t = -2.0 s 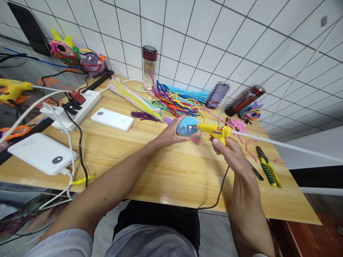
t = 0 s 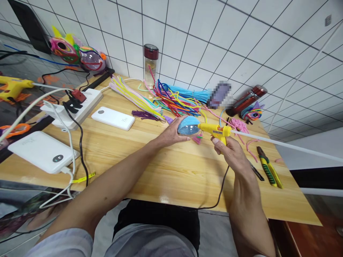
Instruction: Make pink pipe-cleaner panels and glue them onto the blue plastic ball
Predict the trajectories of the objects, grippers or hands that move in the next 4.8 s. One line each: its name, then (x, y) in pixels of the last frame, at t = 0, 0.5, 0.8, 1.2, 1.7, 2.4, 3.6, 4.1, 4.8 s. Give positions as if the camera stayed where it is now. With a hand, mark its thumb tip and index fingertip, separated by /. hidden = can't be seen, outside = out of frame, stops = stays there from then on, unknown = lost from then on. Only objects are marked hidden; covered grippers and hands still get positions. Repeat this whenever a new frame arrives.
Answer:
yellow hot glue gun with glue stick: (216, 131) (216, 131) (216, 131) (216, 131) (220, 132) (230, 129) (232, 125) (223, 130) (201, 129)
left hand: (191, 139)/(189, 116) (191, 139)/(189, 115) (191, 139)/(190, 116) (191, 139)/(189, 116) (190, 139)/(189, 116) (190, 138)/(188, 116) (188, 121)/(184, 117) (222, 133)/(220, 136) (192, 123)/(204, 135)
right hand: (211, 138)/(219, 150) (211, 138)/(218, 149) (211, 138)/(219, 150) (212, 138)/(219, 150) (213, 140)/(215, 149) (228, 136)/(218, 140) (231, 132)/(214, 131) (227, 137)/(210, 144) (223, 140)/(226, 136)

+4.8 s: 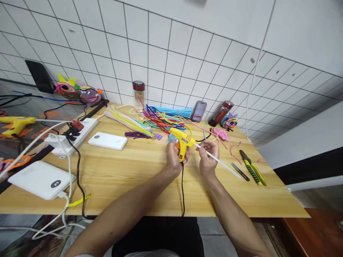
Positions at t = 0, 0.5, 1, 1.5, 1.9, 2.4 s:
left hand: (175, 137)/(186, 146) (173, 138)/(183, 146) (175, 139)/(183, 148) (185, 144)/(189, 151) (185, 146)/(189, 151) (186, 146)/(189, 156)

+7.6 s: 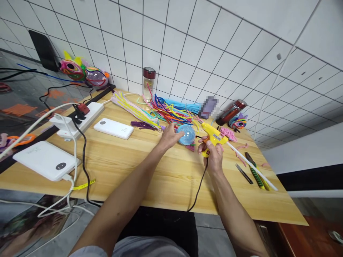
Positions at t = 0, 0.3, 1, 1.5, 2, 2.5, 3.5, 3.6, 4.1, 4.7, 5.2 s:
yellow hot glue gun with glue stick: (214, 136) (214, 136) (223, 155) (227, 161) (226, 161) (221, 167) (207, 178) (207, 178) (210, 176) (224, 147) (214, 140)
left hand: (182, 132)/(178, 125) (187, 136)/(184, 127) (190, 137)/(185, 127) (193, 140)/(185, 128) (190, 138)/(181, 121) (191, 140)/(184, 122) (191, 140)/(185, 123) (191, 140)/(185, 123) (191, 141)/(185, 123) (192, 144)/(187, 123) (192, 144)/(186, 125)
right hand: (206, 140)/(203, 139) (207, 140)/(203, 140) (218, 160)/(212, 159) (222, 166)/(216, 165) (221, 165)/(216, 166) (218, 171)/(212, 172) (204, 184)/(202, 189) (204, 184)/(202, 188) (206, 182)/(204, 185) (217, 153)/(212, 153) (209, 146)/(206, 150)

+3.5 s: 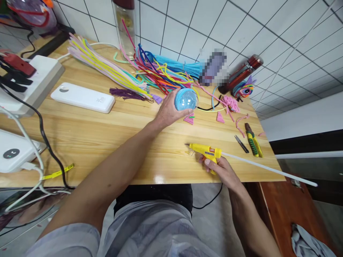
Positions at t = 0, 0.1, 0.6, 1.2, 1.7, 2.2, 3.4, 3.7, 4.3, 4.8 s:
blue plastic ball wrapped in pipe cleaners: (186, 101) (186, 101) (186, 101) (186, 104) (185, 104) (182, 105) (181, 105) (180, 104) (179, 104) (183, 105)
yellow hot glue gun with glue stick: (207, 152) (207, 152) (210, 150) (235, 119) (220, 111) (226, 110) (228, 109) (224, 110) (219, 111) (217, 112)
left hand: (190, 112)/(183, 89) (190, 112)/(183, 89) (191, 112)/(183, 90) (191, 117)/(186, 90) (191, 117)/(184, 92) (186, 114)/(183, 92) (185, 117)/(181, 92) (184, 116)/(177, 90) (182, 119)/(176, 91) (185, 118)/(183, 94)
right hand: (205, 159)/(200, 162) (204, 159)/(200, 162) (207, 157)/(203, 159) (227, 126)/(217, 127) (214, 117)/(209, 123) (219, 116)/(211, 120) (221, 114)/(212, 118) (217, 116)/(209, 119) (212, 117)/(205, 120) (210, 117)/(204, 122)

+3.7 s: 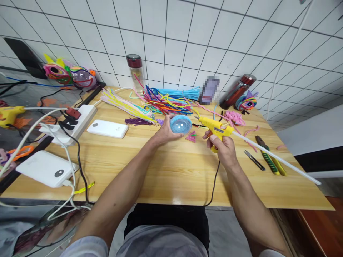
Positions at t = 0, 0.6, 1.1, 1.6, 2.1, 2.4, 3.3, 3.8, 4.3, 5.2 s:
yellow hot glue gun with glue stick: (217, 128) (213, 130) (212, 130) (213, 128) (211, 130) (210, 130) (210, 128) stops
left hand: (184, 135)/(177, 114) (182, 138)/(176, 115) (185, 138)/(182, 116) (184, 126)/(177, 114) (186, 141)/(183, 118) (190, 144)/(185, 119) (186, 137)/(179, 117) stops
right hand: (210, 134)/(206, 137) (206, 136)/(203, 138) (205, 136)/(202, 140) (207, 134)/(203, 139) (205, 135)/(202, 138) (203, 137)/(201, 141) (203, 134)/(202, 138) (201, 135)/(200, 139) stops

